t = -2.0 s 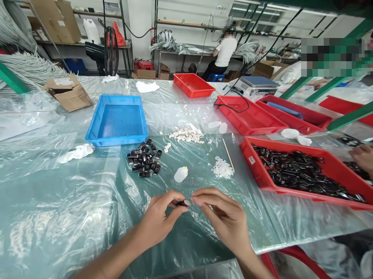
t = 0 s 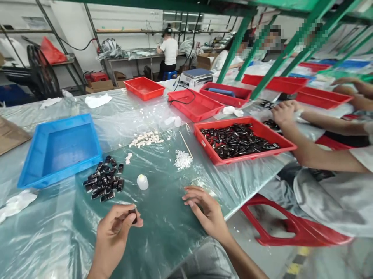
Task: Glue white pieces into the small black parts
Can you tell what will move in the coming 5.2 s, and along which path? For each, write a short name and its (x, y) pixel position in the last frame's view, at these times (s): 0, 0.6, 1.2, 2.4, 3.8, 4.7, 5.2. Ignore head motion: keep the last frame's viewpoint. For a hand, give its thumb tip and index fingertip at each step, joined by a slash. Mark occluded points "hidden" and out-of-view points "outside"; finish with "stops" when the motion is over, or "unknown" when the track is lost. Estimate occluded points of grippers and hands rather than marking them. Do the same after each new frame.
translucent glue bottle with yellow nozzle: (143, 182) (143, 182) (143, 182) (143, 182) (144, 191) (150, 201) (155, 202)
small black plastic part: hidden hidden hidden (148, 228) (99, 218) (113, 215) (113, 214)
left hand: (134, 212)/(133, 210) (123, 193)/(119, 185) (118, 214)/(121, 235) (135, 247)/(132, 217) (102, 221)/(97, 214) (112, 219)/(110, 210) (113, 218)/(111, 209)
right hand: (192, 204)/(187, 196) (227, 171)/(225, 163) (217, 153)/(215, 153) (159, 234)/(152, 221) (138, 198)/(124, 186) (139, 207)/(124, 195) (151, 215)/(138, 200)

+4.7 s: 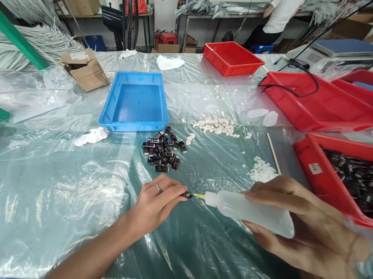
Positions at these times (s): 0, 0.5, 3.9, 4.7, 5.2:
translucent glue bottle with yellow nozzle: (248, 211) (252, 215) hidden (212, 156) (212, 156)
small black plastic part: (187, 195) (187, 195) (190, 200) (191, 199) (190, 204)
left hand: (181, 197)/(189, 190) (182, 197)/(189, 189) (184, 197)/(197, 190) (187, 199)/(203, 196) (182, 200)/(202, 202)
right hand: (247, 217)/(247, 194) (279, 248)/(258, 210) unknown

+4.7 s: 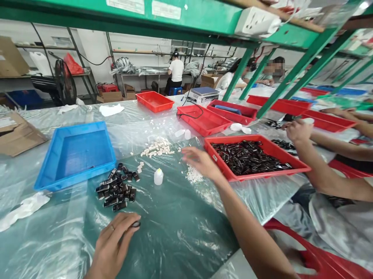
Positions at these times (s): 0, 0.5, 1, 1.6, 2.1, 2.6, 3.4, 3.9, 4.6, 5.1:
small black plastic part: (135, 224) (138, 229) (140, 234) (142, 243) (135, 246) (146, 236) (143, 233) (146, 238) (147, 241) (146, 241)
small white oval piece: hidden hidden (179, 158) (144, 238) (147, 234) (150, 231) hidden hidden hidden hidden
left hand: (134, 226)/(142, 217) (134, 230)/(143, 222) (136, 239)/(142, 231) (144, 248)/(148, 242) (138, 246)/(144, 243) (146, 244)/(149, 233) (143, 239)/(147, 224) (147, 241)/(147, 241) (146, 244)/(147, 249) (146, 246)/(149, 248)
right hand: (186, 163)/(182, 155) (175, 155)/(176, 152) (179, 162)/(177, 158) (161, 245)/(142, 239) (147, 258)/(128, 241) (185, 174)/(185, 172) (158, 232)/(152, 229) (160, 232)/(146, 228) (159, 236)/(150, 236) (161, 239)/(148, 236)

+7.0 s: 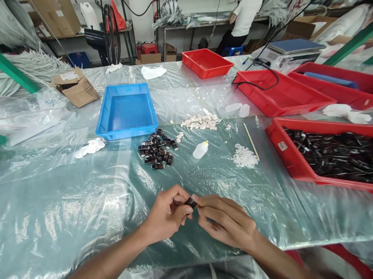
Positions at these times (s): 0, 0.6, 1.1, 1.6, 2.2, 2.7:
translucent glue bottle with yellow nozzle: (200, 150) (200, 150) (200, 150) (200, 150) (200, 150) (208, 155)
small black plastic part: hidden hidden hidden (318, 149) (181, 174) (181, 168)
left hand: (196, 206)/(191, 208) (187, 155)/(168, 132) (158, 162)/(153, 170) (185, 195)/(181, 181) (185, 178)/(188, 172) (182, 173)/(187, 164)
right hand: (203, 211)/(203, 215) (332, 179)/(341, 162) unknown

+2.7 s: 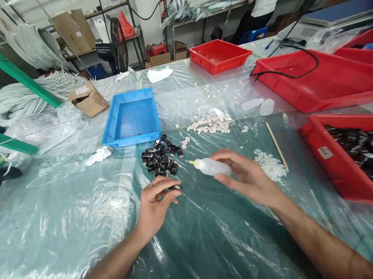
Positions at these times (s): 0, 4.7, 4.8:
translucent glue bottle with yellow nozzle: (213, 167) (219, 206) (219, 206)
small black plastic part: (175, 187) (182, 192) (182, 191)
right hand: (216, 176)/(210, 161) (229, 215)/(222, 198) (229, 215)/(221, 199)

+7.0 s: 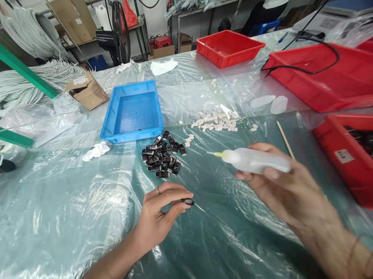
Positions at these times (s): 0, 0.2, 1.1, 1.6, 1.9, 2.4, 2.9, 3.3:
translucent glue bottle with yellow nozzle: (254, 161) (223, 159) (197, 175) stops
small black plastic part: (188, 201) (189, 206) (185, 214) (184, 225) (189, 241) (196, 232) (198, 216) (195, 211)
small white oval piece: hidden hidden hidden (220, 205) (196, 242) (201, 225) (204, 215) (202, 211)
left hand: (184, 207)/(197, 196) (185, 209)/(199, 202) (183, 219)/(195, 217) (184, 227)/(195, 226) (192, 239)/(211, 249) (195, 230)/(207, 232) (202, 219)/(205, 210) (201, 219)/(203, 210)
right hand: (260, 171)/(248, 154) (227, 165)/(215, 156) (214, 129)/(213, 131) (224, 206)/(217, 200) (215, 264)/(194, 258) (220, 271)/(203, 267) (372, 132)/(364, 128) (267, 129)/(263, 128)

